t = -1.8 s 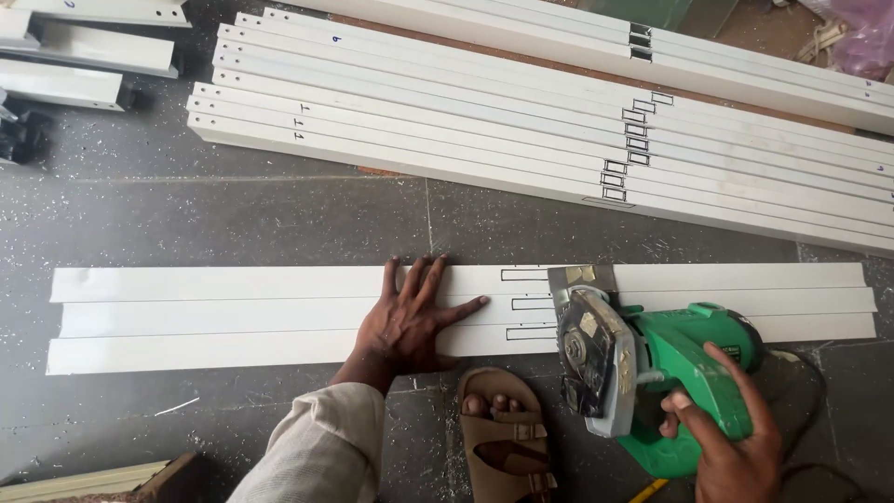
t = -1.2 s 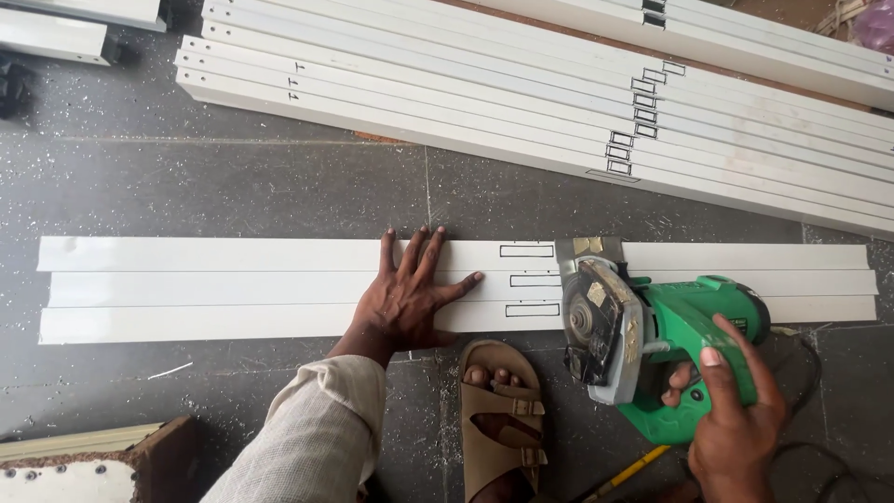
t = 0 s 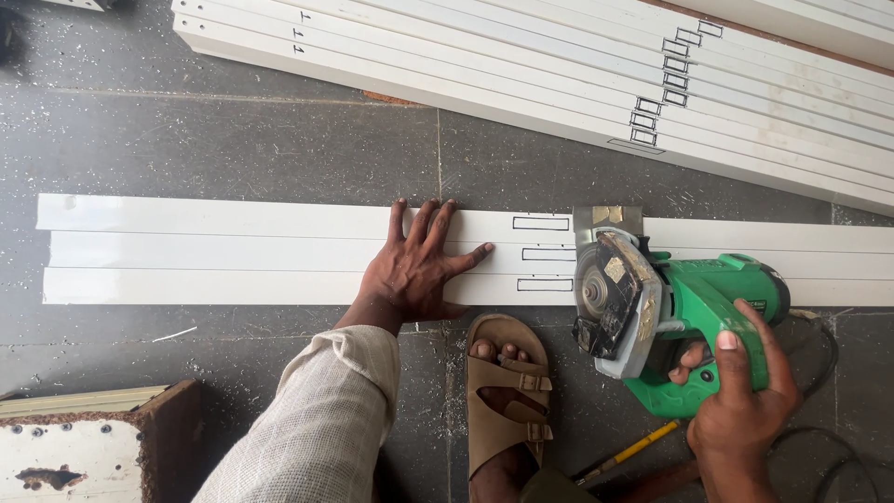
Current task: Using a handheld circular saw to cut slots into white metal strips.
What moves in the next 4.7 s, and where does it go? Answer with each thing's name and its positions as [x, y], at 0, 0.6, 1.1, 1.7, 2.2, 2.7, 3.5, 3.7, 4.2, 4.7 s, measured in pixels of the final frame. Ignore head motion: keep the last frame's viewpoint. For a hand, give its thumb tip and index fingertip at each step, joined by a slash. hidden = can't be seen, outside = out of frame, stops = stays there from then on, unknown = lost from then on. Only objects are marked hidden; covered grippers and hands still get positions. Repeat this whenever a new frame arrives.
green handheld circular saw: [676, 310] [677, 307] [676, 302] [651, 293] [617, 296] [604, 296] [598, 292] [600, 289] [609, 288] [664, 271]
left hand: [474, 323]/[490, 247] [475, 323]/[489, 245] [477, 320]/[490, 243] [482, 313]/[473, 228] stops
right hand: [725, 335]/[731, 304] [726, 329]/[732, 298] [724, 325]/[731, 293] [711, 323]/[713, 283] [663, 331]/[670, 291] [652, 329]/[658, 290] [643, 325]/[654, 291] [643, 325]/[656, 290] [669, 317]/[665, 291] [735, 274]/[729, 243]

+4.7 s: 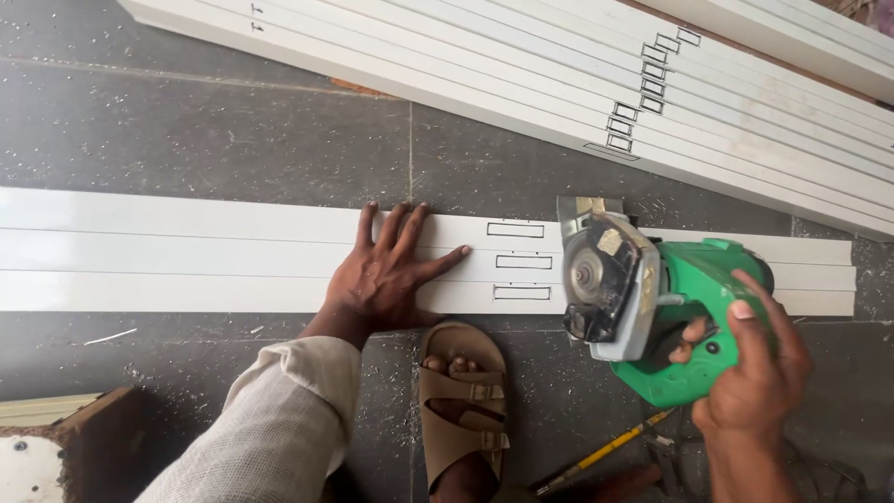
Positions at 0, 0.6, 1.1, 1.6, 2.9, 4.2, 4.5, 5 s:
green handheld circular saw: [664, 298] [653, 286] [651, 278] [652, 281] [650, 277] [639, 281] [593, 275] [584, 272]
left hand: [455, 333]/[467, 246] [453, 332]/[466, 244] [451, 330]/[466, 245] [450, 331]/[466, 243] [453, 327]/[467, 241] [453, 316]/[439, 239] [449, 313]/[437, 241] [441, 308]/[437, 242]
right hand: [736, 307]/[729, 273] [717, 303]/[706, 271] [713, 300]/[703, 267] [713, 303]/[706, 268] [705, 302]/[703, 273] [704, 302]/[687, 265] [651, 296]/[647, 260] [638, 300]/[630, 265]

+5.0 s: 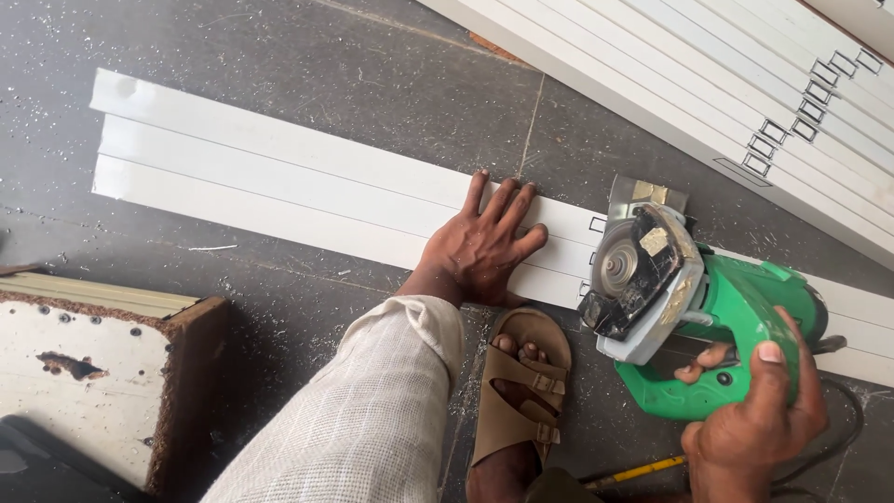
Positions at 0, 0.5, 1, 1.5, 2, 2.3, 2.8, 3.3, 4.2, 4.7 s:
green handheld circular saw: [701, 300] [697, 296] [699, 296] [697, 293] [695, 292] [696, 289] [755, 297] [768, 293] [757, 278] [756, 276]
left hand: [521, 301]/[533, 234] [522, 307]/[534, 231] [521, 303]/[536, 229] [525, 306]/[538, 229] [525, 305]/[539, 227] [524, 304]/[538, 227] [522, 314]/[541, 229] stops
right hand: [766, 345]/[756, 304] [762, 345]/[757, 306] [761, 345]/[754, 308] [756, 341]/[747, 306] [753, 339]/[744, 305] [752, 338]/[748, 305] [858, 332]/[819, 290] [871, 323]/[855, 287] [838, 307]/[834, 272] [833, 306]/[832, 271]

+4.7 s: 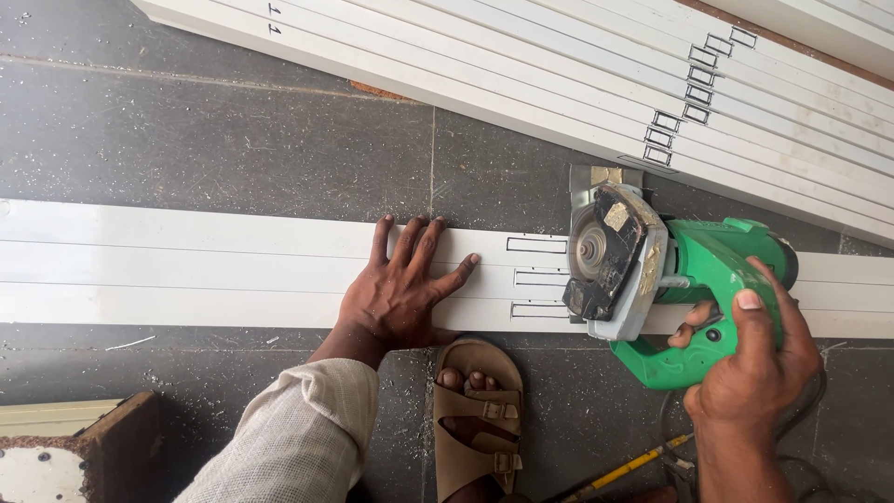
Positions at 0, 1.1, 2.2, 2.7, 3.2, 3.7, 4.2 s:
green handheld circular saw: [673, 275] [670, 273] [606, 266] [602, 266] [600, 263] stops
left hand: [464, 348]/[476, 258] [465, 344]/[473, 254] [458, 328]/[460, 266] [455, 315]/[460, 264] stops
right hand: [743, 297]/[740, 260] [737, 293]/[739, 257] [664, 288]/[658, 255] [660, 287]/[655, 251] [658, 285]/[651, 252] [652, 282]/[646, 250] [651, 282]/[649, 248]

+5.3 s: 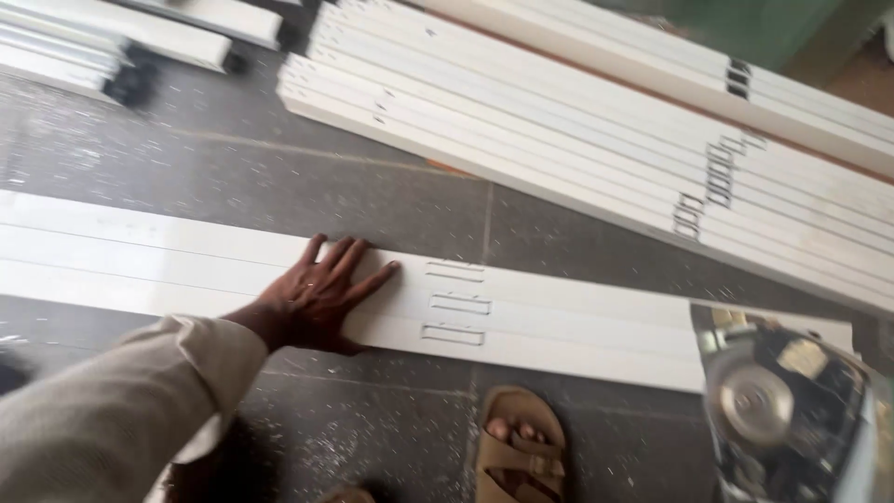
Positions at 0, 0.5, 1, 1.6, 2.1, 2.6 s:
green handheld circular saw: hidden hidden [415, 42] [222, 82] [215, 100] [210, 85]
left hand: [365, 359]/[392, 262] [209, 413]/[242, 309] [274, 347]/[222, 313] [231, 342]/[205, 338] [226, 352]/[210, 336] [222, 317]/[230, 329]

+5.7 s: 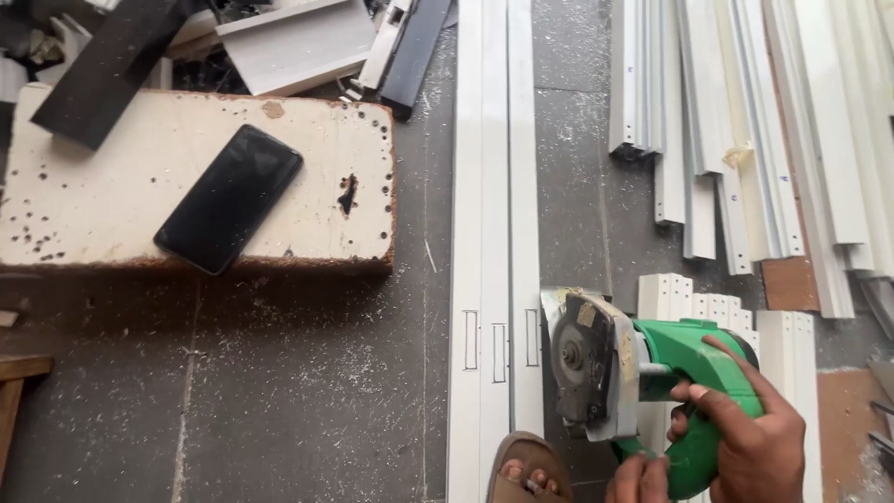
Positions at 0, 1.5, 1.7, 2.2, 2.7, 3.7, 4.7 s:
green handheld circular saw: [652, 383] [623, 334] [627, 332] [618, 324] [616, 319] [611, 314] [602, 299]
left hand: [663, 470]/[655, 455] [662, 422]/[645, 408] [664, 417]/[651, 404] [656, 411]/[637, 393] [653, 408]/[635, 390] [645, 401]/[630, 382] [637, 388]/[621, 365]
right hand: [698, 388]/[704, 343] [650, 356]/[658, 324] [653, 356]/[662, 322] [647, 348]/[657, 315] [645, 341]/[654, 310] [637, 337]/[648, 306] [627, 319]/[637, 290]

